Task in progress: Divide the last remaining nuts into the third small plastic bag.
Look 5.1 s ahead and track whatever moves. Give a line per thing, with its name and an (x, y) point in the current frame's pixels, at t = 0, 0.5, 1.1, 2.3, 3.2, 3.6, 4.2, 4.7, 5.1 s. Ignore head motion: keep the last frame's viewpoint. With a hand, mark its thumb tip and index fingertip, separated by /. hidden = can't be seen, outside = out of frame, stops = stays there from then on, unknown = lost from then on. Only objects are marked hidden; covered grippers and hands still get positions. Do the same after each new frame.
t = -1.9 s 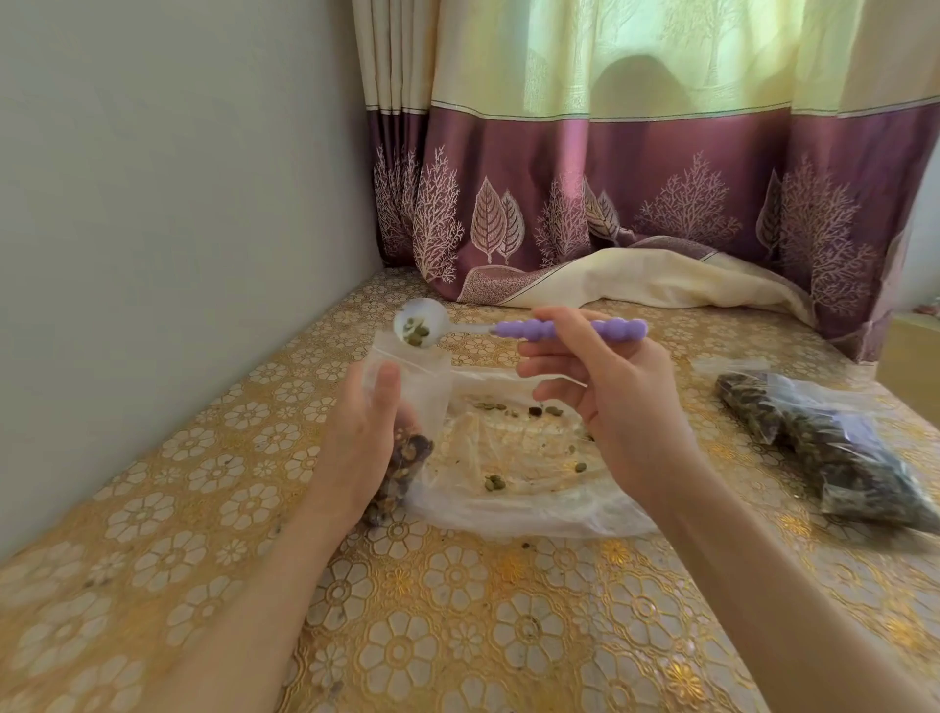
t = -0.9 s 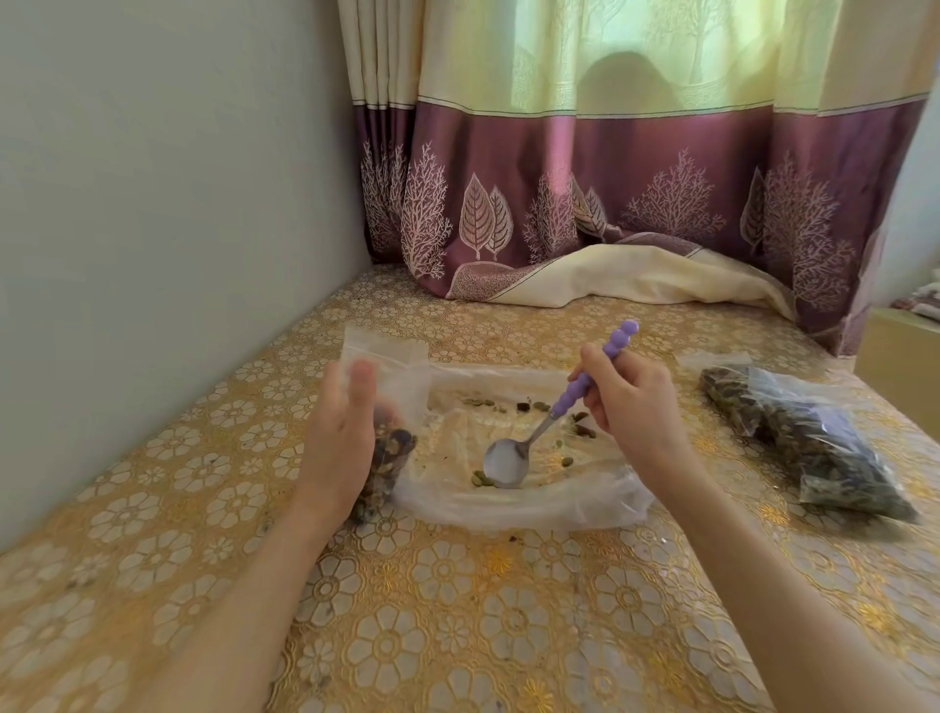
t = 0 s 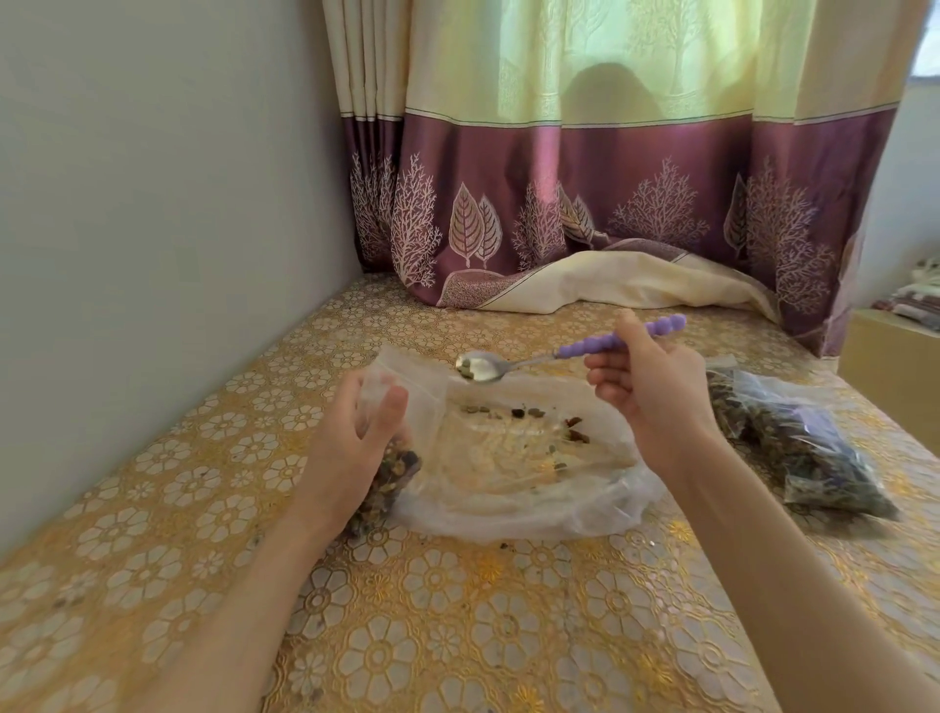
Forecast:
metal spoon with purple handle: (570, 350) (514, 333) (619, 377) (503, 395) (497, 314) (581, 320) (583, 478) (655, 501) (648, 499)
small partly filled zip bag of nuts: (397, 441) (400, 446) (399, 444) (388, 435) (387, 437) (384, 439) (447, 446) (458, 472) (461, 470)
left hand: (401, 394)/(394, 402) (409, 394)/(409, 390) (402, 393)/(403, 380) (393, 382)/(388, 375) (380, 381)/(393, 386) (377, 385)/(386, 386) (467, 419)/(451, 381) (483, 433)/(454, 438) (484, 431)/(446, 452)
right hand: (615, 313)/(585, 349) (552, 294)/(521, 331) (644, 333)/(623, 377) (524, 384)/(503, 394) (529, 275)/(494, 316) (624, 279)/(590, 313) (614, 423)/(574, 477) (698, 454)/(646, 501) (691, 458)/(643, 509)

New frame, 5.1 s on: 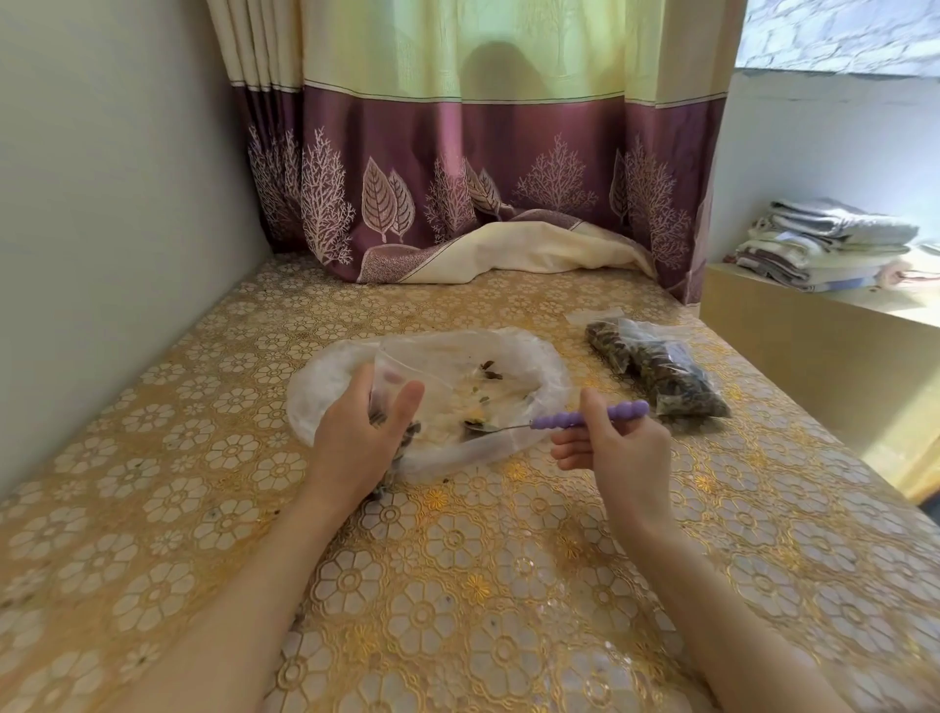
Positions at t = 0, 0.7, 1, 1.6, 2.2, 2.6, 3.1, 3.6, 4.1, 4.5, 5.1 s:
metal spoon with purple handle: (555, 420) (565, 390) (581, 408) (604, 403) (585, 404) (584, 406) (586, 415) (592, 404) (580, 406) (581, 392) (484, 304)
small partly filled zip bag of nuts: (402, 420) (405, 419) (411, 417) (415, 424) (403, 422) (385, 404) (392, 405) (395, 405) (397, 404) (398, 404) (389, 411)
left hand: (420, 383)/(387, 409) (420, 387)/(393, 397) (428, 389)/(396, 393) (437, 390)/(398, 375) (421, 376)/(391, 420) (385, 352)/(381, 357) (408, 369)/(381, 333) (413, 372)/(384, 333) (411, 373)/(380, 332) (411, 373)/(382, 333) (410, 370)/(390, 341)
right hand: (585, 385)/(551, 428) (596, 360)/(557, 388) (611, 373)/(573, 406) (624, 375)/(593, 400) (606, 392)/(582, 404) (611, 391)/(589, 407) (609, 401)/(593, 413) (615, 389)/(590, 405) (598, 403)/(591, 408) (602, 389)/(586, 395) (512, 279)/(490, 300)

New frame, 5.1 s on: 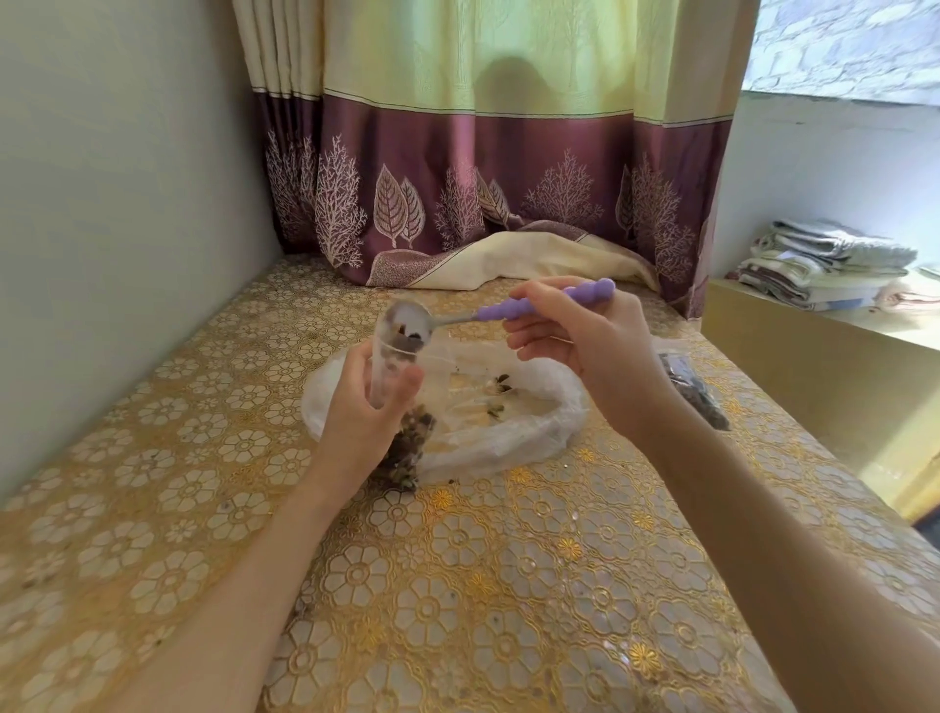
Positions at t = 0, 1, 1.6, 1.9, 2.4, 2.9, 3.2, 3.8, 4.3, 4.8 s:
metal spoon with purple handle: (498, 312) (573, 396) (581, 390) (569, 397) (559, 329) (552, 332) (546, 387) (576, 383) (567, 374) (548, 378)
small partly filled zip bag of nuts: (401, 412) (415, 416) (415, 419) stops
left hand: (424, 372)/(402, 344) (421, 373)/(423, 396) (417, 378)/(423, 391) (417, 377)/(422, 397) (424, 377)/(422, 368) (428, 379)/(400, 350) (434, 387)/(392, 347) (437, 388)/(394, 351) (441, 390)/(402, 359) (438, 387)/(396, 349)
right hand: (524, 289)/(504, 308) (598, 382)/(574, 401) (603, 380)/(581, 392) (590, 382)/(576, 394) (591, 305)/(563, 328) (580, 312)/(553, 333) (563, 375)/(538, 388) (594, 366)/(568, 382) (579, 348)/(559, 378) (560, 367)/(543, 378)

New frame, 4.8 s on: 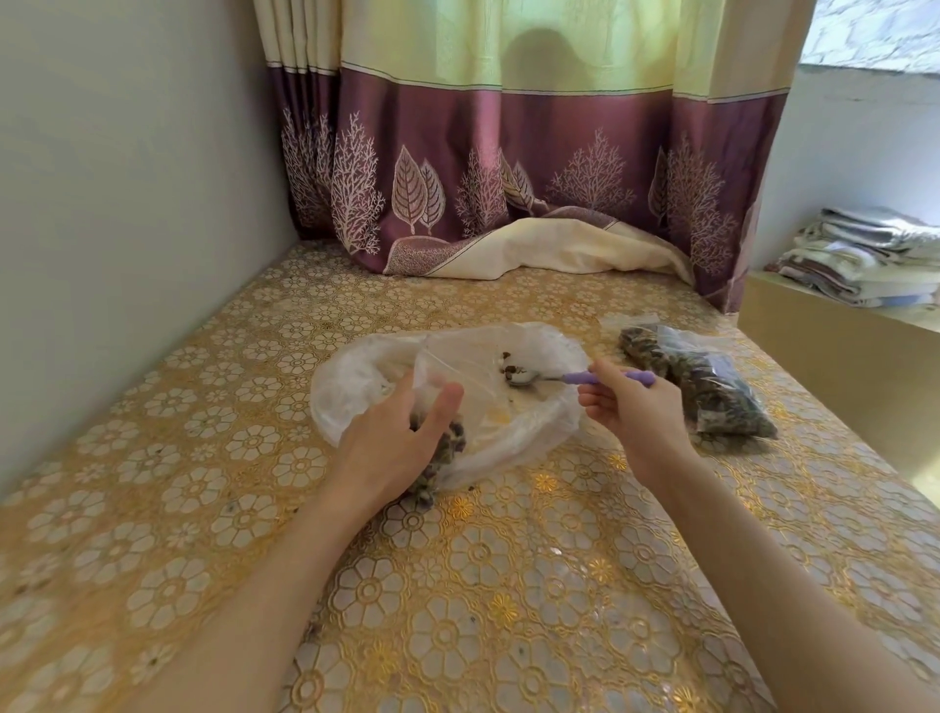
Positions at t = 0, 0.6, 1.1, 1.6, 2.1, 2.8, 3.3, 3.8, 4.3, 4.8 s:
metal spoon with purple handle: (579, 378) (605, 372) (555, 340) (579, 350) (575, 346) (554, 338) (567, 354) (569, 362) (566, 365) (574, 347)
left hand: (460, 388)/(414, 343) (460, 392)/(412, 343) (455, 387)/(431, 373) (457, 392)/(414, 340) (456, 393)/(433, 358) (455, 393)/(428, 354) (456, 392)/(430, 353) (455, 393)/(430, 353) (453, 393)/(432, 359) (448, 385)/(432, 361)
right hand: (592, 366)/(573, 377) (636, 359)/(610, 373) (590, 326)/(563, 329) (592, 343)/(574, 346) (587, 330)/(576, 358) (573, 332)/(554, 341) (594, 344)/(575, 356) (589, 350)/(569, 362) (580, 357)/(572, 359) (606, 335)/(592, 343)

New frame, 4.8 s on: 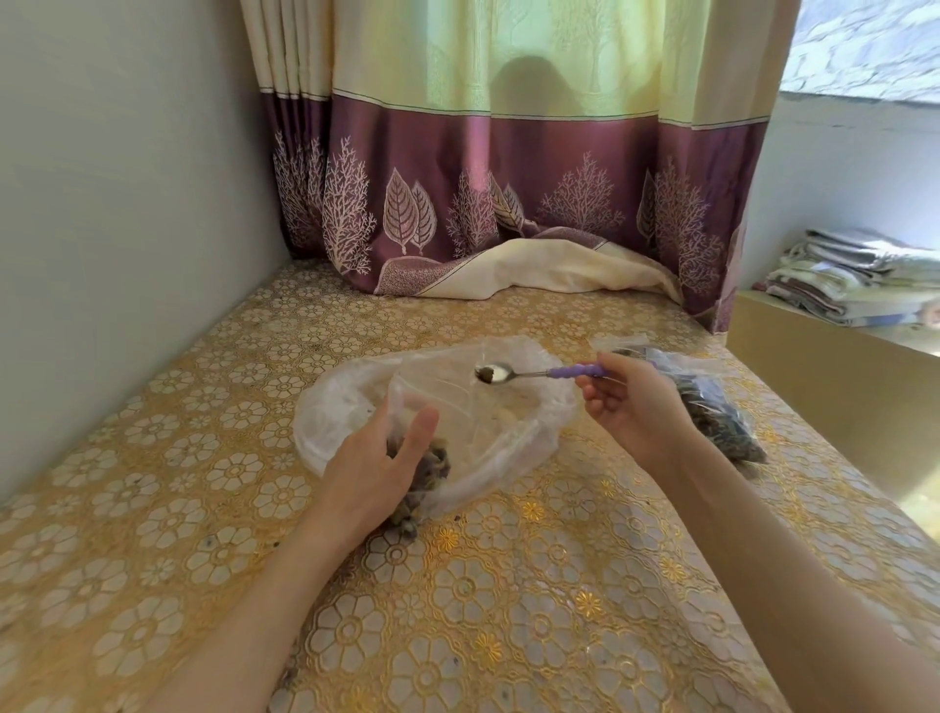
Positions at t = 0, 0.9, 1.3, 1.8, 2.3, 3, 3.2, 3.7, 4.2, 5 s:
metal spoon with purple handle: (561, 372) (582, 363) (572, 390) (554, 415) (558, 412) (500, 387) (494, 404) (524, 409) (522, 412) (504, 399)
small partly filled zip bag of nuts: (420, 454) (404, 456) (404, 452) (402, 449) (373, 418) (252, 400) (259, 399) stops
large translucent white plastic bag: (446, 418) (446, 418) (446, 418) (446, 418) (446, 418) (446, 418) (446, 418) (465, 414) (494, 395) (512, 402)
left hand: (432, 415)/(419, 386) (399, 395)/(417, 385) (398, 391)/(420, 397) (396, 393)/(414, 410) (365, 371)/(396, 407) (224, 351)/(217, 360) (229, 351)/(193, 356) (372, 397)/(320, 393) (369, 327)/(391, 323) (391, 352)/(420, 336)
right hand: (594, 359)/(579, 368) (600, 342)/(580, 365) (588, 373)/(571, 391) (577, 393)/(565, 409) (590, 391)/(570, 409) (525, 363)/(510, 379) (516, 383)/(488, 405) (550, 386)/(519, 410) (544, 384)/(515, 414) (514, 382)/(491, 398)

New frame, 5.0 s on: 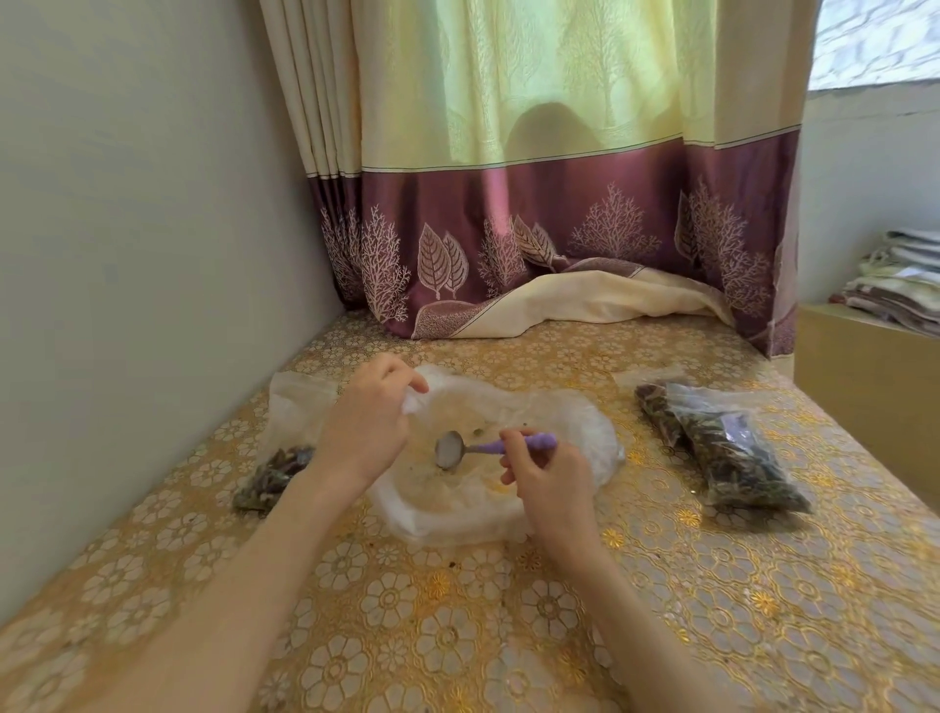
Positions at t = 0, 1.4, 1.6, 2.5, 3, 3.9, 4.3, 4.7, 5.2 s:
metal spoon with purple handle: (496, 447) (619, 352) (612, 363) (722, 407) (625, 446) (588, 472) (574, 458) (576, 421) (538, 376)
large translucent white plastic bag: (485, 454) (484, 460) (482, 459) (507, 475) (505, 482) (513, 443) (518, 439) (502, 443) (482, 454)
left hand: (393, 403)/(421, 387) (544, 493)/(531, 477) (550, 497)/(540, 492) (443, 427)/(402, 374) (441, 470)/(386, 399) (426, 365)/(462, 300) (436, 364)/(474, 299) (410, 373)/(430, 311) (331, 386)/(304, 354)
right hand: (507, 429)/(482, 447) (566, 370)/(574, 354) (544, 358)/(549, 342) (670, 311)/(663, 346) (649, 378)/(621, 456) (620, 435)/(589, 472) (611, 431)/(575, 456) (623, 394)/(587, 418) (584, 344)/(543, 376)

